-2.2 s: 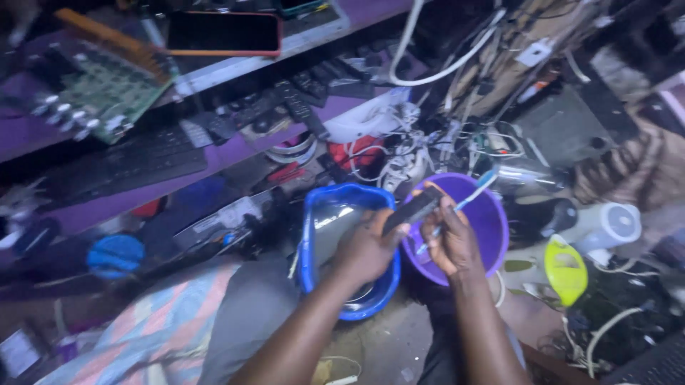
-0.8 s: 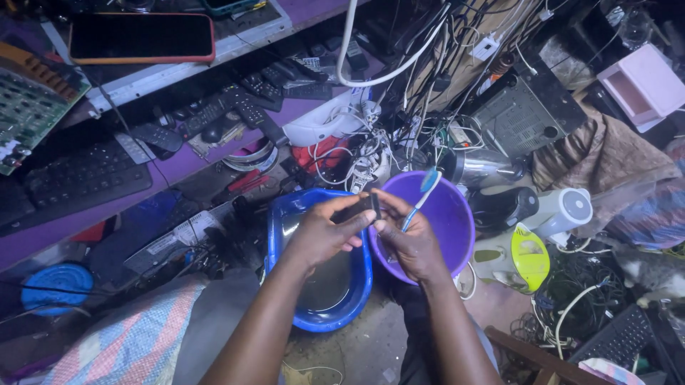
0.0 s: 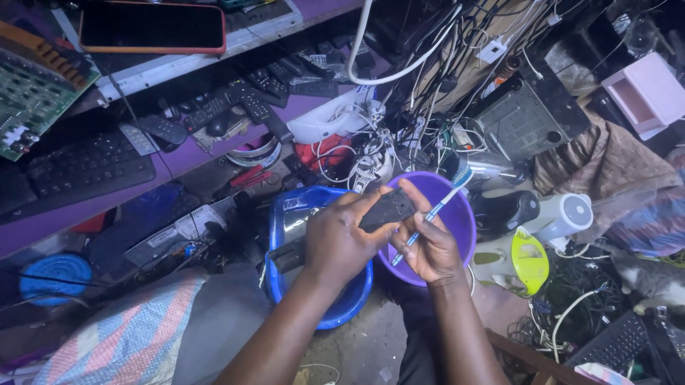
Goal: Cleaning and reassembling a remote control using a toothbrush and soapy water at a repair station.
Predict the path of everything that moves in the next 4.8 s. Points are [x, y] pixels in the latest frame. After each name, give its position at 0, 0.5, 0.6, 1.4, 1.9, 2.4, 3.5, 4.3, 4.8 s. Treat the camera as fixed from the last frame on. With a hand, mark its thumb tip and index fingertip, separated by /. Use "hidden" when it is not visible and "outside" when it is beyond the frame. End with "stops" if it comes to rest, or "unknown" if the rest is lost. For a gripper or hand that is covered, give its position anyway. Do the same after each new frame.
blue and white toothbrush: [432, 214] [432, 215] [431, 215] [431, 217] [427, 214] [427, 213] [384, 218] [357, 230] [401, 216]
long dark grey remote control: [342, 227] [333, 227] [328, 223] [321, 220] [320, 223] [332, 219] hidden hidden hidden
left hand: [397, 227]/[384, 190] [393, 236]/[381, 196] [387, 234]/[381, 193] [378, 235]/[385, 201] [372, 235]/[383, 201] [337, 235]/[336, 209] outside/[144, 379] [221, 221]/[206, 211] [308, 249]/[311, 229]
right hand: [416, 221]/[405, 190] [408, 222]/[400, 191] [408, 221]/[402, 189] [406, 222]/[402, 193] [405, 219]/[400, 194] [402, 208]/[394, 208] [371, 233]/[365, 231] [344, 245]/[341, 244] [402, 193]/[367, 204]

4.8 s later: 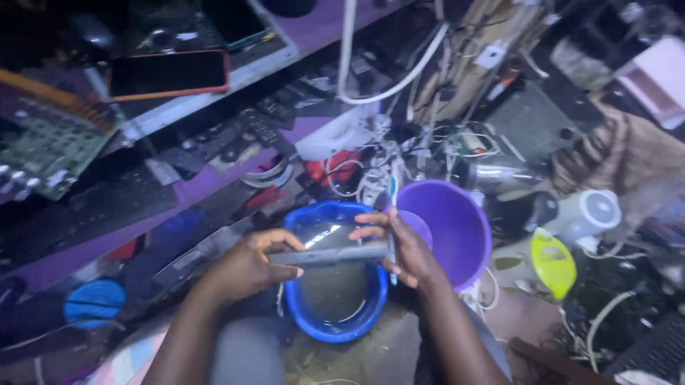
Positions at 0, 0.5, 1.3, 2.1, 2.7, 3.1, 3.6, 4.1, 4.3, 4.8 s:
blue and white toothbrush: [392, 230] [397, 217] [344, 225] [338, 229] [362, 211] [370, 207] [383, 204] [390, 206] [390, 206] [383, 210]
black remote back shell with green circuit board: [327, 257] [325, 203] [310, 197] [311, 200] [324, 185] [324, 184] [347, 193] [356, 206] stops
black remote front cover with coloured keypad: [327, 252] [325, 201] [311, 195] [313, 198] [327, 183] [327, 182] [351, 193] [363, 205] [364, 208] [362, 211]
left hand: [299, 274]/[302, 252] [307, 207]/[283, 178] [280, 176]/[296, 168] [291, 171]/[297, 163] [351, 199]/[310, 175] [355, 203]/[313, 172] [362, 230]/[338, 181] [367, 243]/[349, 194] [365, 244]/[349, 194] [360, 242]/[346, 197]
right hand: [391, 207]/[357, 220] [363, 238]/[365, 205] [315, 257]/[329, 215] [313, 261]/[319, 225] [349, 215]/[344, 228] [359, 212]/[342, 216] [362, 212]/[362, 194] [362, 224]/[369, 199] [364, 230]/[374, 192] [364, 232]/[373, 191]

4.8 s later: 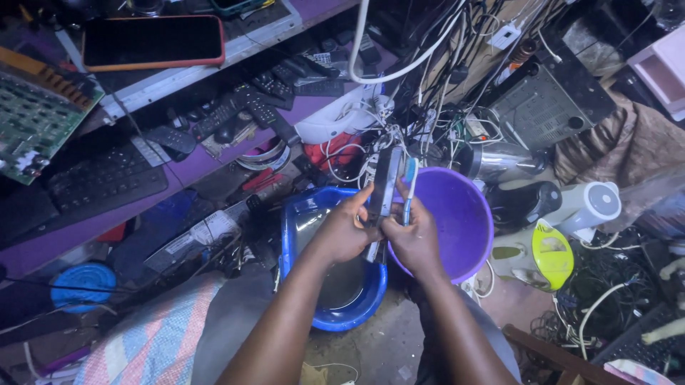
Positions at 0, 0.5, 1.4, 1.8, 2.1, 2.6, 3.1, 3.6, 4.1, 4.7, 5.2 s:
blue and white toothbrush: [408, 202] [412, 196] [422, 199] [420, 200] [423, 200] [424, 201] [427, 198] [443, 191] [449, 190] [430, 192] [426, 191]
black remote back shell with green circuit board: [378, 201] [379, 212] [383, 232] [387, 230] [391, 232] [393, 233] [389, 234] [387, 221] [380, 213] [389, 217] [380, 210]
black remote front cover with coloured keypad: [386, 202] [386, 212] [392, 236] [395, 234] [402, 237] [406, 240] [409, 237] [424, 232] [419, 232] [409, 225] [400, 217]
left hand: [383, 233]/[369, 186] [381, 244]/[374, 197] [386, 254]/[377, 223] [384, 210]/[389, 218] [388, 217]/[395, 222] [396, 218]/[406, 230] [386, 211]/[397, 217] [379, 195]/[408, 216] [364, 191]/[392, 215] [381, 193]/[405, 219] [370, 192]/[394, 204]
right hand: [387, 224]/[398, 182] [390, 204]/[408, 170] [405, 211]/[408, 180] [398, 207]/[406, 175] [398, 208]/[407, 176] [398, 212]/[404, 180] [407, 210]/[411, 178] [425, 198]/[418, 166] [428, 195]/[416, 180] [416, 193]/[411, 190] [404, 197]/[413, 184]

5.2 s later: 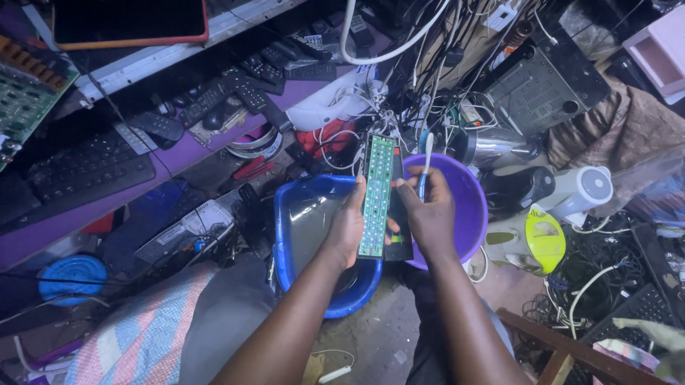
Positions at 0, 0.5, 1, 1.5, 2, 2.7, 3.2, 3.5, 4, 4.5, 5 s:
blue and white toothbrush: [423, 176] [388, 198] [388, 195] [389, 192] [401, 186] [409, 188] [410, 188] [408, 187] [401, 190] stops
black remote back shell with green circuit board: [376, 197] [367, 189] [376, 190] [378, 188] [377, 189] [379, 189] [390, 188] [389, 189] [389, 191] [381, 188] [381, 188]
black remote front cover with coloured keypad: [396, 203] [360, 192] [367, 191] [365, 188] [366, 188] [370, 189] [377, 188] [377, 189] [378, 190] [370, 186] [369, 185]
left hand: [366, 178]/[390, 190] [347, 180]/[361, 182] [362, 179]/[366, 175] [364, 179]/[368, 177] [364, 177]/[372, 186] [372, 179]/[378, 184] [375, 181]/[382, 189] [378, 182]/[386, 189] [384, 185]/[392, 191] [369, 171]/[373, 185] [372, 175]/[380, 185]
right hand: [401, 183]/[410, 170] [357, 208]/[381, 187] [370, 209]/[384, 189] [375, 207]/[384, 187] [371, 194]/[383, 194] [371, 199]/[378, 196] [380, 205]/[389, 205] [380, 204]/[390, 204] [384, 199]/[386, 199] [372, 202]/[388, 183] [375, 200]/[387, 176]

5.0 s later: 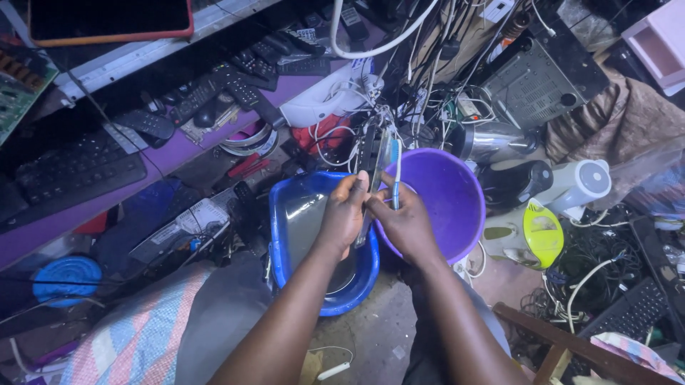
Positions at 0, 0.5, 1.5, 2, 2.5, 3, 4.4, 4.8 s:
blue and white toothbrush: [396, 185] [392, 183] [415, 188] [437, 180] [445, 176] [438, 173] [405, 197] [403, 197]
black remote back shell with green circuit board: [375, 184] [375, 183] [388, 175] [405, 180] [415, 179] [405, 175] [339, 168] [354, 171]
black remote front cover with coloured keypad: [363, 182] [362, 181] [360, 182] [360, 185] [357, 184] [359, 183] [335, 148] [349, 150]
left hand: [365, 172]/[373, 181] [365, 170]/[371, 178] [369, 165]/[367, 173] [370, 181]/[368, 169] [361, 174]/[357, 156] [365, 158]/[340, 129] [366, 162]/[342, 134] [376, 176]/[365, 141]
right hand: [369, 197]/[381, 172] [366, 195]/[381, 172] [402, 183]/[388, 163] [428, 198]/[406, 170] [436, 190]/[418, 173] [425, 182]/[407, 162] [375, 213]/[374, 198] [380, 211]/[380, 194]

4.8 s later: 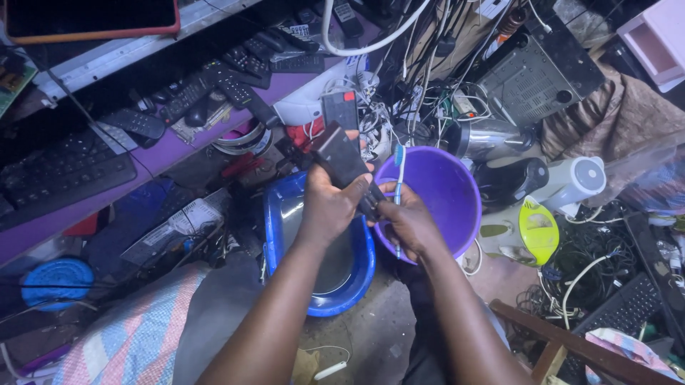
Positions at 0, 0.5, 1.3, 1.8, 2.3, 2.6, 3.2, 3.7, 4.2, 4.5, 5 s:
blue and white toothbrush: [398, 197] [405, 195] [407, 197] [413, 189] [414, 183] [415, 181] [413, 182] [405, 194] [414, 192] [420, 195] [399, 205]
black remote back shell with green circuit board: [349, 170] [345, 168] [366, 178] [347, 160] [345, 164] [347, 169] [344, 172] [331, 169] [317, 168] [311, 163] [312, 163]
black remote front cover with coloured keypad: [344, 150] [341, 147] [361, 153] [333, 169] [332, 179] [336, 184] [336, 185] [335, 162] [324, 156] [315, 143] [311, 136]
left hand: [371, 175]/[359, 140] [364, 174]/[353, 133] [373, 204]/[374, 148] [355, 169]/[315, 141] [352, 159]/[327, 153] [351, 157]/[328, 158] [347, 160]/[324, 166] [339, 142]/[337, 125] [281, 133]/[321, 150] [284, 132]/[317, 150] [309, 145]/[324, 159]
right hand: [375, 211]/[376, 194] [377, 204]/[376, 191] [386, 206]/[385, 198] [391, 192]/[387, 178] [398, 179]/[391, 185] [405, 171]/[388, 183] [405, 170]/[387, 186] [405, 169]/[371, 189] [394, 188]/[384, 189] [399, 188]/[385, 193] [386, 195]/[367, 189]

